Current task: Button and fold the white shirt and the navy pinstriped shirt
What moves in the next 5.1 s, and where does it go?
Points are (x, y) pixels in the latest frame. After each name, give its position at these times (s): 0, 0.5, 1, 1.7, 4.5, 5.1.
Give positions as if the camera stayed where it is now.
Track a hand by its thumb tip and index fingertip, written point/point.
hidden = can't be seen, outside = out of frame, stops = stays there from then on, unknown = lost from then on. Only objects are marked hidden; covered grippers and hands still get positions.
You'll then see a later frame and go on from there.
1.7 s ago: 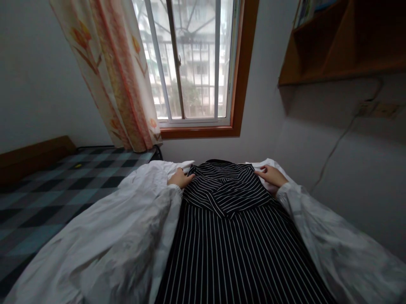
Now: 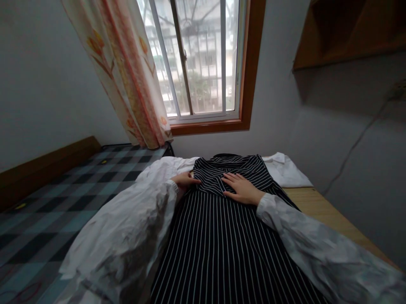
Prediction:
navy pinstriped shirt: (227, 226) (227, 223) (225, 224) (242, 231) (228, 222) (218, 203)
left hand: (201, 183)/(193, 182) (197, 179)/(194, 182) (193, 197)/(189, 195) (232, 220)/(230, 207) unknown
right hand: (224, 193)/(221, 179) (219, 188)/(218, 176) (222, 192)/(220, 179) (230, 181)/(230, 184) (249, 158)/(250, 156) (288, 165)/(291, 164)

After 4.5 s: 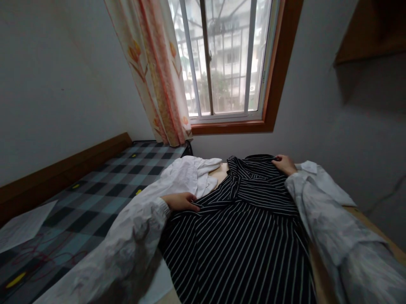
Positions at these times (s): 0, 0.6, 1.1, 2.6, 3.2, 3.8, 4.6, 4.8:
navy pinstriped shirt: (244, 226) (236, 206) (236, 208) (240, 208) (244, 207) (252, 209) (247, 211) (247, 209)
right hand: (272, 162)/(273, 160) (321, 176)/(325, 174) (312, 184)/(318, 186) (316, 182)/(318, 183) (317, 197)/(315, 193) (349, 214)/(354, 211) (290, 169)/(286, 162) (291, 163)/(290, 163)

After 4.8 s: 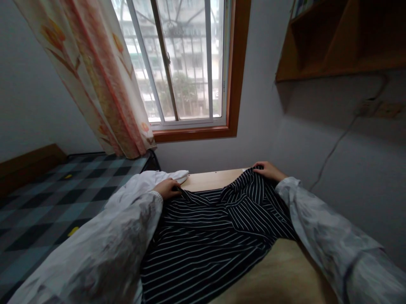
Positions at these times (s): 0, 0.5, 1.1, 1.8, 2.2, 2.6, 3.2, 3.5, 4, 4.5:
navy pinstriped shirt: (219, 225) (216, 219) (218, 215) (222, 216) (228, 223) (229, 227) (229, 234) (228, 235) (229, 241) (226, 217)
left hand: (182, 193)/(181, 192) (174, 177)/(172, 175) (179, 291)/(186, 256) (176, 259)/(181, 251) (170, 253)/(176, 246) (171, 284)/(182, 260) (153, 276)/(158, 271) (152, 273)/(153, 274) outside/(152, 298) (156, 228)/(156, 225)
right hand: (253, 170)/(252, 169) (258, 169)/(259, 166) (305, 215)/(304, 210) (311, 223)/(314, 224) (331, 220)/(336, 211) (323, 239)/(323, 230) (330, 263)/(315, 251) (331, 257)/(318, 246) (334, 273)/(320, 260) (312, 221)/(304, 217)

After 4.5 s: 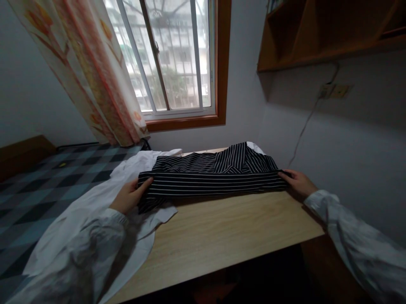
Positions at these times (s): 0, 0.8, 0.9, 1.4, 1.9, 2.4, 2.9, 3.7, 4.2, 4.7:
navy pinstriped shirt: (213, 175) (213, 175) (213, 175) (213, 175) (214, 174) (214, 176) (211, 176) (211, 176) (212, 177) (211, 185)
left hand: (156, 179)/(155, 184) (154, 183)/(149, 189) (153, 183)/(147, 190) (168, 183)/(171, 182) (197, 200)/(199, 185) (186, 196)/(177, 183) (189, 186)/(186, 178) (187, 194)/(181, 181) (183, 187)/(179, 171) unknown
right hand: (277, 173)/(274, 175) (267, 172)/(268, 175) (269, 174)/(271, 177) (267, 171)/(265, 165) (245, 187)/(241, 173) (259, 184)/(259, 170) (264, 170)/(265, 168) (258, 178)/(256, 166) (255, 164)/(253, 156) (237, 152)/(239, 149)

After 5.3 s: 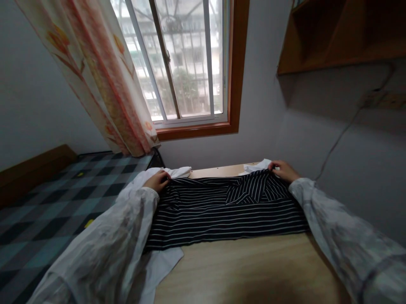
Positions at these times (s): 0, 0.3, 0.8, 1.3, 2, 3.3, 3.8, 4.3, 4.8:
left hand: (171, 181)/(170, 180) (169, 188)/(167, 187) (178, 204)/(181, 197) (197, 204)/(196, 205) (187, 217)/(186, 210) (231, 219)/(230, 203) (224, 211)/(228, 208) (225, 215)/(226, 202) (178, 201)/(169, 196)
right hand: (270, 170)/(270, 170) (277, 173)/(274, 171) (281, 192)/(275, 185) (283, 191)/(275, 189) (287, 199)/(285, 198) (285, 185)/(287, 190) (288, 191)/(291, 190) (258, 205)/(254, 190) (258, 207)/(254, 192)

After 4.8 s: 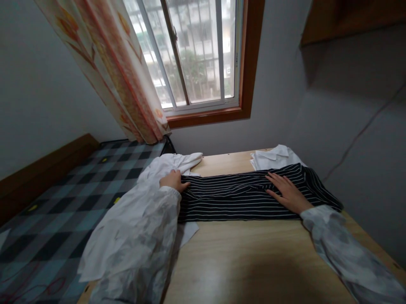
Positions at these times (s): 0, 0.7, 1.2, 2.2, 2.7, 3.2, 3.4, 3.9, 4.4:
navy pinstriped shirt: (240, 197) (240, 196) (239, 196) (241, 196) (242, 195) (240, 194) (239, 194) (236, 195) (230, 181)
left hand: (190, 183)/(182, 178) (184, 178)/(182, 179) (201, 184)/(199, 177) (194, 196)/(187, 187) (187, 188)/(179, 192) unknown
right hand: (268, 190)/(264, 176) (267, 188)/(267, 172) (266, 183)/(267, 169) (281, 189)/(286, 173) (293, 176)/(314, 167) (295, 175)/(309, 171) (296, 176)/(307, 174) (288, 173)/(293, 167) (277, 162)/(283, 157)

